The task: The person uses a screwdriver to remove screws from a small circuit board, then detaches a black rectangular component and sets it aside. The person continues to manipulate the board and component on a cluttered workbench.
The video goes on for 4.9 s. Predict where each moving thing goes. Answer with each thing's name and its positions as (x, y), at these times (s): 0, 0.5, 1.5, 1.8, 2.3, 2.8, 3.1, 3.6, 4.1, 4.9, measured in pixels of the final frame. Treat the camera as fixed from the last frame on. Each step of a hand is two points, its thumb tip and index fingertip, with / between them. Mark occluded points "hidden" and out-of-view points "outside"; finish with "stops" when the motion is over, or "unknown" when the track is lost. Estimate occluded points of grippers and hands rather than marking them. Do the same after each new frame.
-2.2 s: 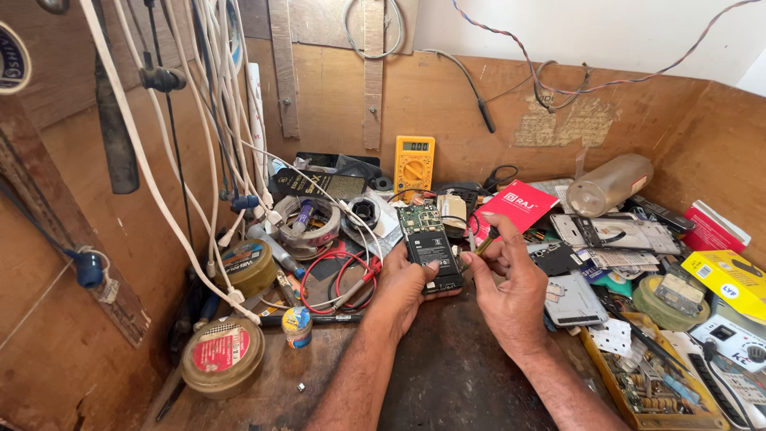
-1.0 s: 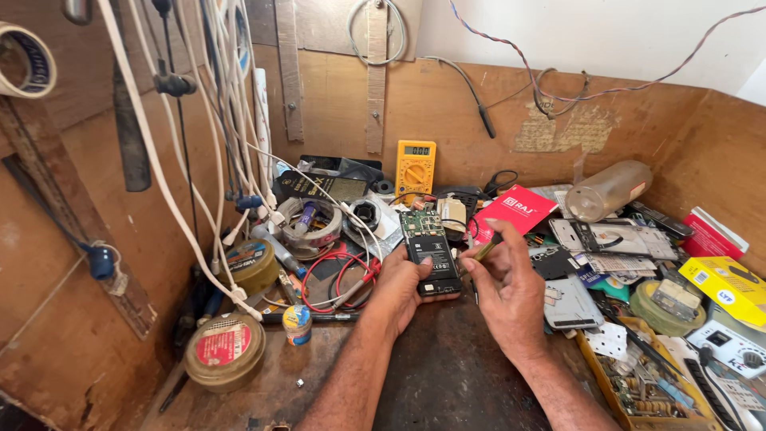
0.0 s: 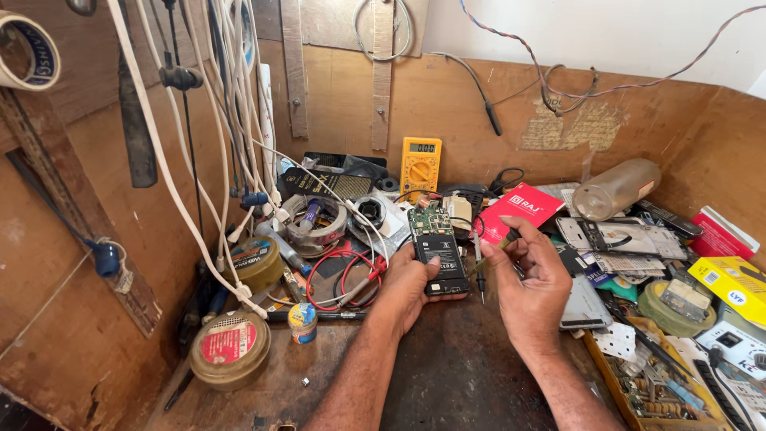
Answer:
yellow-green screwdriver with black cap: (499, 247) (494, 250) (506, 247) (512, 247) (580, 235) (606, 251) (618, 249) (622, 248) (610, 239) (470, 252)
left hand: (438, 259)/(443, 245) (438, 260)/(443, 245) (439, 259)/(443, 245) (438, 258)/(440, 242) (438, 257)/(440, 242) (440, 259)/(443, 244) (440, 258)/(443, 242) (441, 258)/(444, 243) (440, 258)/(444, 240) (425, 249)/(438, 236)
right hand: (487, 246)/(506, 212) (498, 250)/(517, 209) (505, 252)/(534, 209) (510, 250)/(545, 208) (570, 233)/(596, 199) (614, 233)/(611, 230) (621, 240)/(624, 238) (610, 248)/(604, 244) (594, 236)/(588, 234) (454, 264)/(487, 218)

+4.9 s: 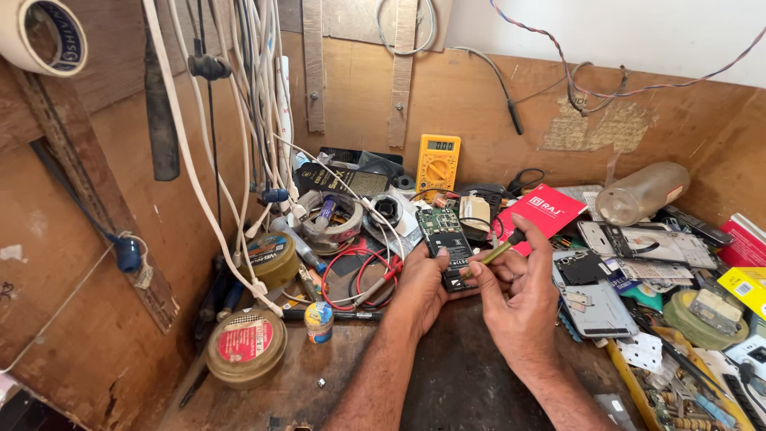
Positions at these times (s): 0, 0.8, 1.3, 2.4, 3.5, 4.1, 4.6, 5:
opened smartphone with circuit board and battery: (448, 248) (447, 249) (451, 250) (451, 250) (454, 251) (455, 246) (450, 237) (489, 246)
yellow-green screwdriver with black cap: (493, 254) (479, 258) (482, 256) (584, 247) (650, 258) (664, 249) (530, 268) (564, 265)
black rectangular phone component: (461, 281) (456, 285) (466, 284) (466, 284) (466, 285) (469, 281) (485, 259) (532, 255)
left hand: (444, 249)/(457, 236) (445, 250)/(457, 237) (446, 250)/(458, 239) (447, 251)/(456, 237) (447, 251)/(458, 239) (448, 249)/(461, 242) (460, 250)/(450, 236) (441, 217)/(466, 229)
right hand: (477, 265)/(513, 220) (465, 271)/(493, 222) (484, 259)/(502, 215) (590, 239)/(630, 203) (630, 261)/(622, 263) (640, 245)/(623, 248) (503, 265)/(502, 274) (540, 260)/(540, 274)

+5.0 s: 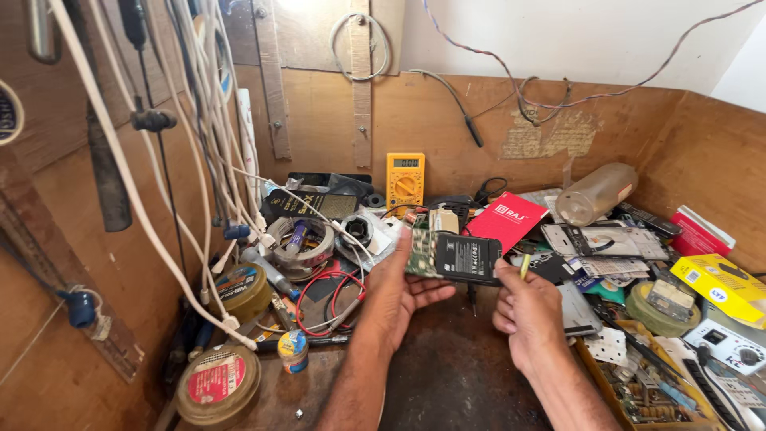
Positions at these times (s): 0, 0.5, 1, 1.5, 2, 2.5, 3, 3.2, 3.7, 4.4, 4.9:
opened smartphone with circuit board and battery: (452, 256) (444, 316) (433, 315) (429, 308) stops
yellow-green screwdriver with black cap: (524, 268) (503, 268) (497, 278) (472, 260) (459, 282) (453, 271) (443, 279) (434, 277) (442, 270) (459, 280) (431, 278)
black rectangular phone component: (493, 261) (470, 277) (448, 271) (438, 264) stops
left hand: (402, 233)/(429, 242) (447, 295)/(451, 285) (440, 292)/(447, 271) (434, 284)/(436, 260) (430, 284)/(425, 254) (431, 283)/(430, 253) (431, 280)/(430, 254) (428, 282)/(430, 256) (431, 286)/(423, 252) (432, 286)/(429, 257) (428, 284)/(421, 251)
right hand: (502, 265)/(503, 278) (482, 271)/(484, 286) (522, 246)/(496, 253) (481, 266)/(481, 263) (463, 286)/(458, 277) (464, 274)/(456, 269) (446, 283)/(445, 272) (443, 292)/(441, 278) (448, 284)/(446, 268) (456, 283)/(453, 272) (439, 296)/(436, 279)

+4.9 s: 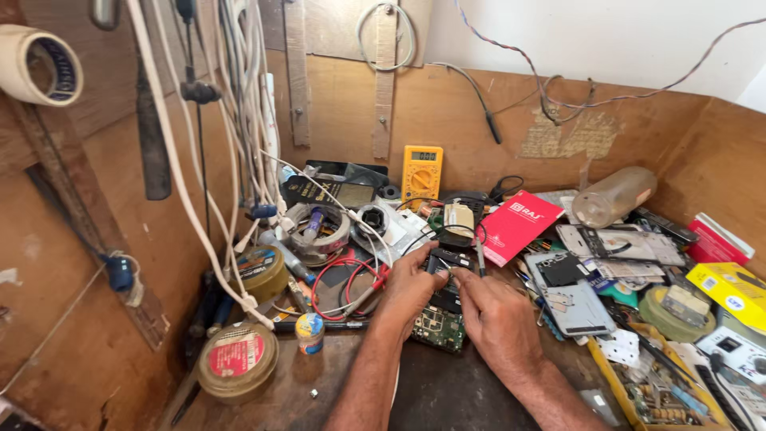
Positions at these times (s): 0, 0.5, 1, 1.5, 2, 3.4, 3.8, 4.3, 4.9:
yellow-green screwdriver with black cap: (451, 269) (458, 262) (491, 250) (463, 252) (470, 243) (480, 242) (488, 240) (535, 250) (581, 259)
black rectangular phone component: (450, 256) (449, 256) (455, 259) (453, 255) (454, 256) (494, 271) (505, 272) (514, 265) (567, 266)
left hand: (445, 277)/(439, 245) (448, 280)/(440, 245) (448, 280)/(445, 248) (450, 279)/(455, 258) stops
right hand: (459, 288)/(457, 271) (464, 280)/(464, 266) (499, 267)/(501, 252) (446, 265)/(458, 255) (459, 254)/(464, 253) (477, 249)/(481, 257) (491, 249)/(492, 250) (523, 260)/(530, 268) (567, 265)/(579, 266)

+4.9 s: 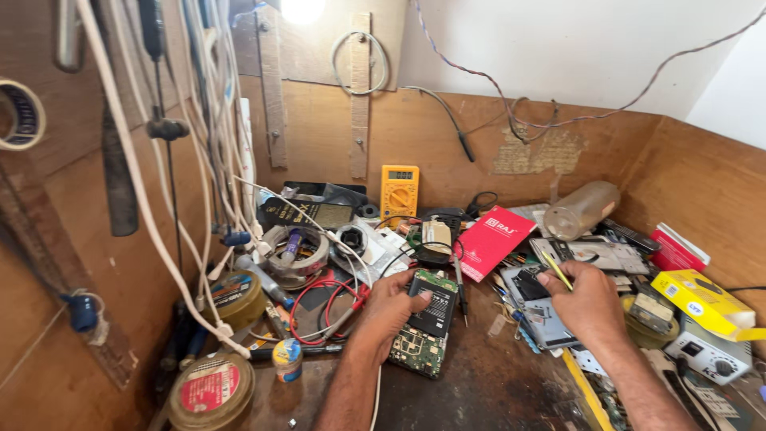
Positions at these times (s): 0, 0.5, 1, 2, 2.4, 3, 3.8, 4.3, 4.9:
opened smartphone with circuit board and battery: (425, 322) (426, 322) (427, 320) (461, 288) (463, 288) (447, 256) (448, 252) (448, 260) (431, 257)
yellow-green screwdriver with black cap: (558, 272) (560, 283) (604, 249) (516, 269) (502, 271) (478, 274) (484, 275) (476, 275) (494, 264)
left hand: (431, 298)/(436, 278) (431, 298)/(434, 276) (430, 294)/(435, 282) (406, 255)/(425, 275) (423, 276)/(436, 281) (429, 279)/(439, 257) (427, 280)/(438, 256) (419, 266)/(444, 265) (417, 270)/(429, 259)
right hand: (545, 278)/(556, 279) (548, 290)/(559, 283) (585, 243)/(584, 255) (496, 269)/(496, 282) (517, 256)/(504, 274) (470, 278)/(467, 281) (469, 279)/(465, 277) (469, 279)/(463, 284) (488, 272)/(481, 277)

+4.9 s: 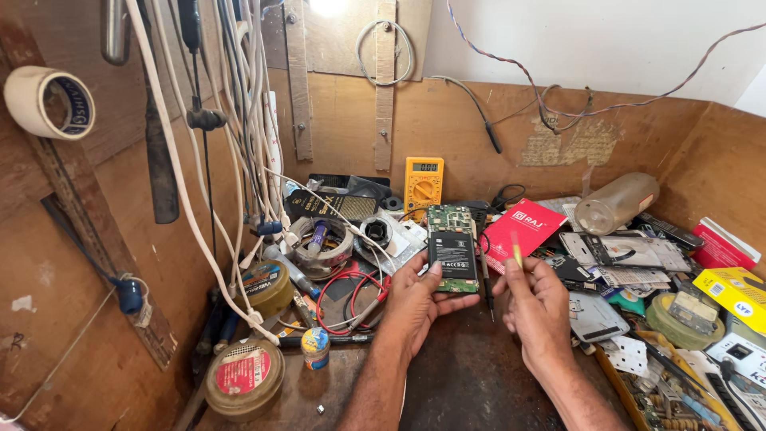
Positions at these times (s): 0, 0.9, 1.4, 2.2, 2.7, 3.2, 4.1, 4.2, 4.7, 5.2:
opened smartphone with circuit board and battery: (452, 249) (443, 244) (429, 241) (437, 248) (440, 250) (440, 252) (440, 252) (443, 254) (439, 247) (442, 246)
yellow-green screwdriver with black cap: (518, 256) (508, 271) (512, 268) (481, 311) stops
left hand: (438, 262)/(451, 251) (426, 260)/(440, 245) (407, 251)/(426, 241) (434, 263)/(432, 246) (440, 268)/(440, 250) (426, 262)/(441, 252) (421, 259)/(443, 251) (421, 260)/(440, 251) (419, 257)/(435, 245) (421, 259)/(433, 243)
right hand: (511, 265)/(504, 270) (496, 272)/(495, 272) (512, 273)/(516, 268) (478, 279)/(484, 277) (462, 288)/(467, 281) (458, 288)/(463, 283) (463, 285)/(467, 278) (471, 279)/(473, 272) (480, 277)/(475, 275) (472, 286)/(471, 278)

